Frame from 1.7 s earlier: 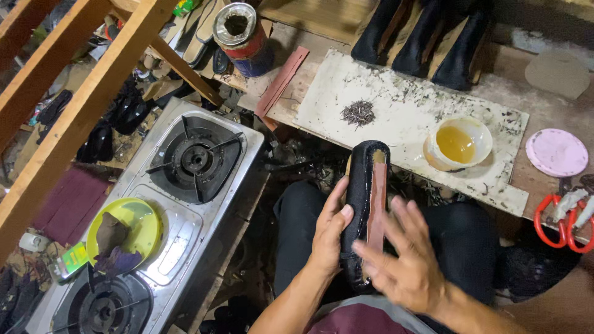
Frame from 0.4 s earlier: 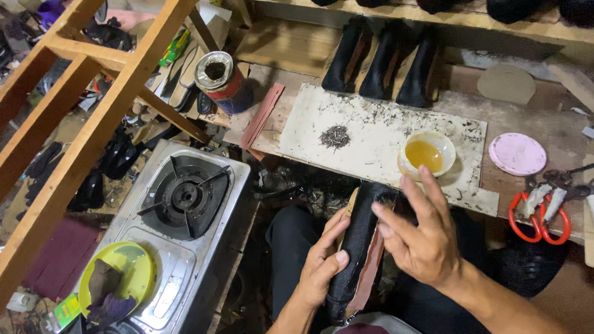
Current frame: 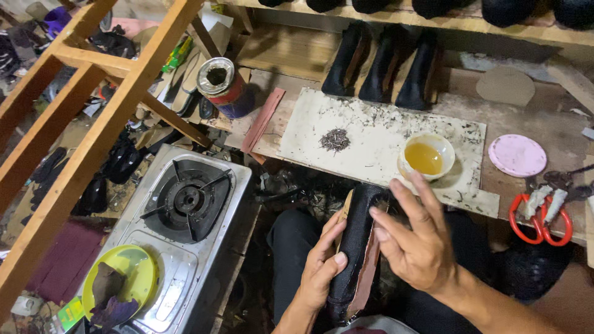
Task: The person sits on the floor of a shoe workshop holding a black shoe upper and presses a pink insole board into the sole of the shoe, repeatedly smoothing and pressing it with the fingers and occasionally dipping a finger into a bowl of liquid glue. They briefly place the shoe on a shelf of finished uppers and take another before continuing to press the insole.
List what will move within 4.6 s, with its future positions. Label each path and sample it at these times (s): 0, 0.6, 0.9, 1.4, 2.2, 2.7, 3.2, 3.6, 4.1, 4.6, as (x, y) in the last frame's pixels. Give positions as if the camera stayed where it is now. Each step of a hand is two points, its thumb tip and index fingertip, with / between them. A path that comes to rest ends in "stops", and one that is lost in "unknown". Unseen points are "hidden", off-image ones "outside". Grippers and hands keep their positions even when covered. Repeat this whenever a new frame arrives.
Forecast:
black shoe upper on last with pink insole strip: (359, 250) (340, 235) (337, 229) (354, 253) (354, 249) (349, 242) (349, 256) (351, 228) (361, 252) (344, 219)
left hand: (342, 258)/(349, 222) (319, 237)/(309, 199) (293, 234)/(317, 203) (325, 257)/(350, 232) (328, 253)/(349, 225) (321, 249)/(341, 221) (318, 265)/(344, 231) (327, 232)/(343, 208) (335, 244)/(347, 225) (306, 241)/(321, 225)
right hand: (381, 223)/(378, 205) (386, 241)/(375, 211) (390, 263)/(382, 209) (407, 185)/(417, 158) (368, 278)/(352, 257) (376, 267)/(369, 250) (420, 179)/(428, 180) (356, 294)/(343, 271) (427, 201)/(404, 179) (435, 216)/(421, 186)

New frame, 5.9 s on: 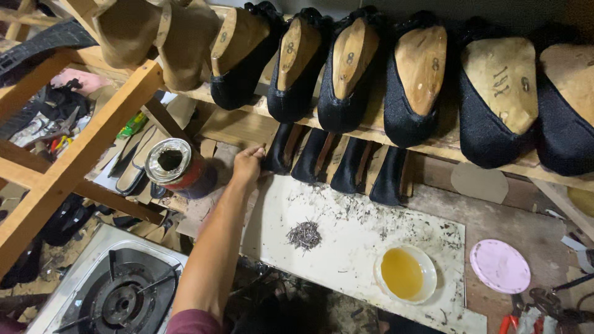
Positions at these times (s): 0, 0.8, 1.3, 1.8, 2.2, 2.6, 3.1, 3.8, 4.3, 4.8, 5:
black shoe upper on last with pink insole strip: (244, 56) (244, 56) (236, 51) (271, 253) (275, 326) outside outside outside outside (308, 327) outside
left hand: (265, 138)/(271, 133) (239, 134)/(228, 115) (212, 36)/(216, 49) (243, 262)/(263, 240) (247, 322)/(280, 305) outside/(280, 307) outside/(319, 304) outside/(333, 317) outside/(327, 308) outside/(306, 317) outside/(311, 317)

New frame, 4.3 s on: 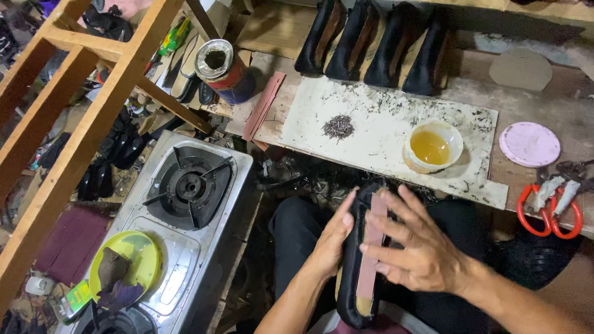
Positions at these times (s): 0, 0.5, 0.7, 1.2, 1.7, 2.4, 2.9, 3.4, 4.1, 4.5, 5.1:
black shoe upper on last with pink insole strip: (365, 255) (341, 222) (350, 227) (370, 225) (375, 231) (353, 209) (373, 200) (383, 211) (382, 213) (349, 206) (345, 219)
left hand: (347, 213)/(359, 191) (315, 218)/(340, 206) (324, 226)/(344, 203) (346, 230)/(358, 197) (349, 237)/(365, 203) (327, 218)/(340, 186) (349, 211)/(359, 179) (359, 209)/(373, 185) (354, 202)/(381, 183) (324, 216)/(339, 181) (310, 201)/(334, 181)
right hand: (381, 256)/(370, 239) (410, 175)/(425, 149) (424, 160)/(435, 163) (376, 251)/(363, 228) (380, 252)/(368, 234) (428, 168)/(443, 163) (369, 280)/(356, 247) (378, 281)/(361, 262) (377, 287)/(364, 268) (429, 185)/(437, 169) (423, 168)/(438, 155)

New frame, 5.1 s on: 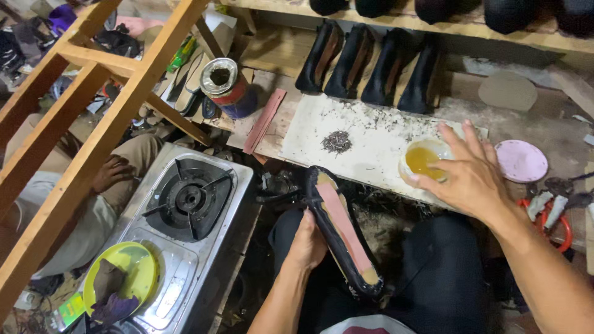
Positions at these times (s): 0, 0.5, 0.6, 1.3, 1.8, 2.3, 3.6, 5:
black shoe upper on last with pink insole strip: (343, 232) (368, 250) (368, 251) (357, 247) (368, 248) (368, 250) (365, 247) (348, 229)
left hand: (309, 213)/(332, 194) (346, 245)/(361, 198) (347, 247)/(362, 199) (334, 236)/(346, 195) (344, 242)/(361, 198) (350, 250)/(364, 200) (344, 239)/(360, 194) (316, 233)/(339, 199)
right hand: (418, 183)/(432, 170) (374, 230)/(363, 201) (377, 224)/(363, 197) (409, 185)/(418, 165) (379, 231)/(370, 199) (381, 229)/(370, 213) (373, 245)/(362, 231) (413, 181)/(424, 151)

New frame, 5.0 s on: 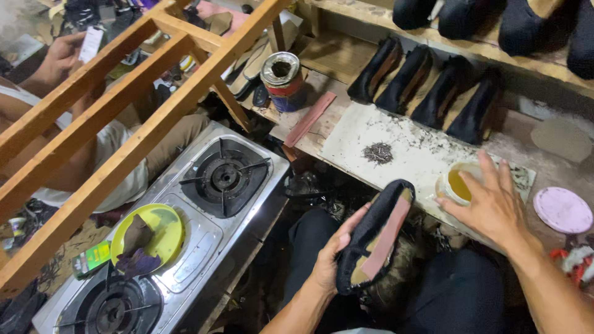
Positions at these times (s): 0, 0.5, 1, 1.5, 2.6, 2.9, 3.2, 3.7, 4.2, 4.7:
black shoe upper on last with pink insole strip: (375, 238) (382, 222) (390, 230) (389, 236) (383, 248) (388, 251) (391, 252) (390, 247) (383, 239) (368, 248)
left hand: (344, 234)/(370, 207) (357, 221)/(376, 191) (367, 226)/(386, 196) (366, 226)/(384, 206) (361, 226)/(381, 221) (364, 229)/(385, 226) (367, 231)/(387, 226) (370, 237)/(384, 218) (352, 239)/(371, 212) (340, 247)/(357, 214)
right hand: (443, 208)/(459, 181) (440, 236)/(431, 234) (387, 277)/(375, 250) (386, 281)/(375, 260) (448, 209)/(459, 204) (380, 293)/(374, 266) (385, 291)/(376, 272) (387, 295)/(379, 277) (415, 258)/(413, 242) (445, 200)/(459, 193)

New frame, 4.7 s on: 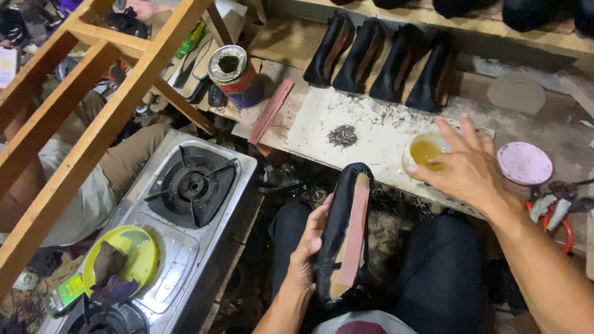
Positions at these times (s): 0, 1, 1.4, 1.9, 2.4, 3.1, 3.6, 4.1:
black shoe upper on last with pink insole strip: (345, 234) (368, 230) (352, 227) (355, 226) (365, 221) (366, 227) (370, 244) (363, 257)
left hand: (317, 238)/(332, 202) (343, 227)/(354, 196) (331, 221)/(336, 192) (335, 221)/(338, 193) (346, 221)/(346, 192) (347, 234)/(348, 199) (348, 245)/(357, 212) (340, 252)/(357, 223)
right hand: (417, 172)/(430, 163) (377, 259)/(366, 236) (400, 183)/(411, 164) (408, 203)/(406, 202) (373, 264)/(364, 237) (376, 262)/(365, 246) (385, 253)/(372, 239) (394, 232)/(385, 218)

